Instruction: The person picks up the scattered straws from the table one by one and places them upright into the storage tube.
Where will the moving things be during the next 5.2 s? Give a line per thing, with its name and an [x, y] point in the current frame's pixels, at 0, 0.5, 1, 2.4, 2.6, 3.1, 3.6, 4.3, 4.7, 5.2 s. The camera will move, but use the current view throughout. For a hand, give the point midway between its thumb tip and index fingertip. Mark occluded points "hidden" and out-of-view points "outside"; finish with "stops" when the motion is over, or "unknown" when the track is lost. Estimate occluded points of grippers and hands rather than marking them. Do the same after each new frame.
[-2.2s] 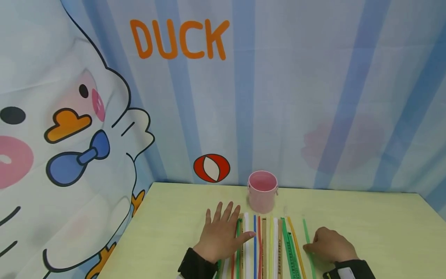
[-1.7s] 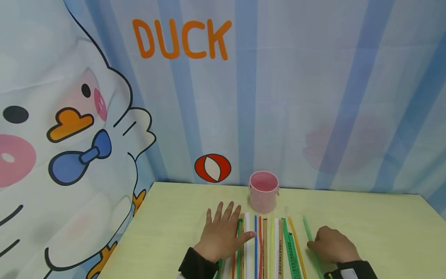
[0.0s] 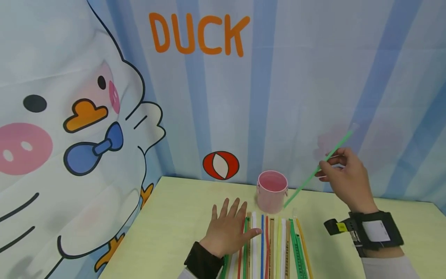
light green straw: [318, 168] [308, 160] [290, 172] [292, 181] stops
green paper-wrapped straw: [226, 263] [226, 263] [226, 263] [226, 263] [226, 263] [226, 263] [231, 247] [227, 239] [236, 232] [250, 207]
right hand: [317, 158] [305, 153] [289, 165] [295, 187] [299, 193] [299, 207] [301, 210] stops

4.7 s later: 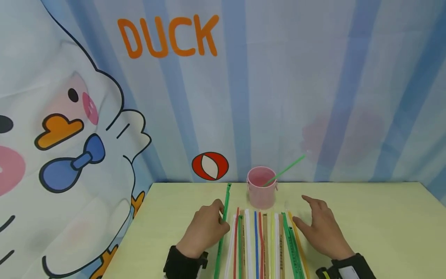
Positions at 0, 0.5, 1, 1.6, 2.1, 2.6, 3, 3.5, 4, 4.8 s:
green paper-wrapped straw: [223, 229] [233, 203] [229, 178] [229, 163] [238, 167] [246, 175] [250, 179] stops
left hand: [223, 213] [230, 193] [226, 174] [228, 162] [236, 165] [241, 171] [242, 174] [236, 175] [229, 188] [227, 199]
right hand: [292, 201] [294, 200] [296, 199] [297, 199] [297, 199] [296, 201] [295, 201] [295, 201] [295, 205] [294, 228]

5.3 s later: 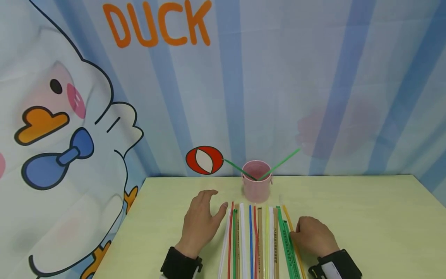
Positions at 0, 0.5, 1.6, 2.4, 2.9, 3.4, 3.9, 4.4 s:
orange straw: [295, 239] [297, 240] [310, 214] [303, 152] [286, 153] [272, 167] [269, 169] [269, 170]
right hand: [290, 228] [292, 230] [304, 194] [297, 150] [282, 150] [270, 162] [269, 170] [277, 172]

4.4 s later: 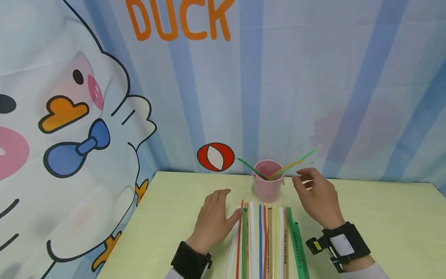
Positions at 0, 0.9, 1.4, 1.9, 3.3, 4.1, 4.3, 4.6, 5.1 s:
white paper-wrapped straw: [232, 243] [232, 243] [232, 243] [233, 240] [236, 214] [241, 174] [240, 167] [241, 159] [245, 161]
left hand: [234, 195] [232, 200] [234, 223] [232, 230] [237, 200] [240, 170] [240, 165] [241, 159] [247, 160]
right hand: [290, 173] [301, 193] [299, 196] [298, 198] [297, 200] [298, 199] stops

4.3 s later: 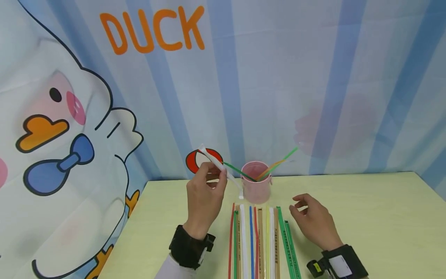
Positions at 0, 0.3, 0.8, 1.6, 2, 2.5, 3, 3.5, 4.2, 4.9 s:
white paper-wrapped straw: [222, 170] [223, 162] [229, 164] [243, 174] stops
green paper-wrapped straw: [293, 251] [293, 251] [293, 251] [293, 251] [293, 251] [293, 251] [293, 251] [294, 251] [295, 251] [303, 241]
left hand: [224, 168] [224, 162] [232, 162] [241, 174] [240, 179] [231, 186] [228, 196] [229, 198] stops
right hand: [286, 197] [286, 196] [288, 196] [287, 197] [288, 198] [288, 198] [285, 204] [287, 224] [288, 232] [293, 220]

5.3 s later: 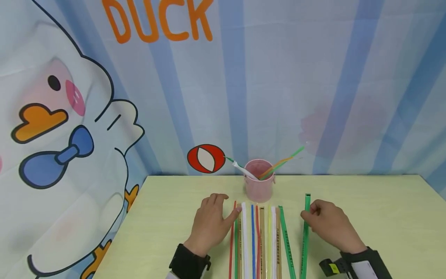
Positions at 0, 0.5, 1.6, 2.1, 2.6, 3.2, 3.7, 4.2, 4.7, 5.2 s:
green paper-wrapped straw: [305, 236] [304, 223] [289, 161] [277, 170] [272, 174] stops
left hand: [233, 198] [233, 199] [233, 199] [232, 200] [230, 202] [230, 201] [230, 200] [229, 201] [231, 216] [231, 219]
right hand: [299, 210] [305, 189] [295, 152] [278, 164] [272, 173] [284, 175] [289, 188] [284, 200] stops

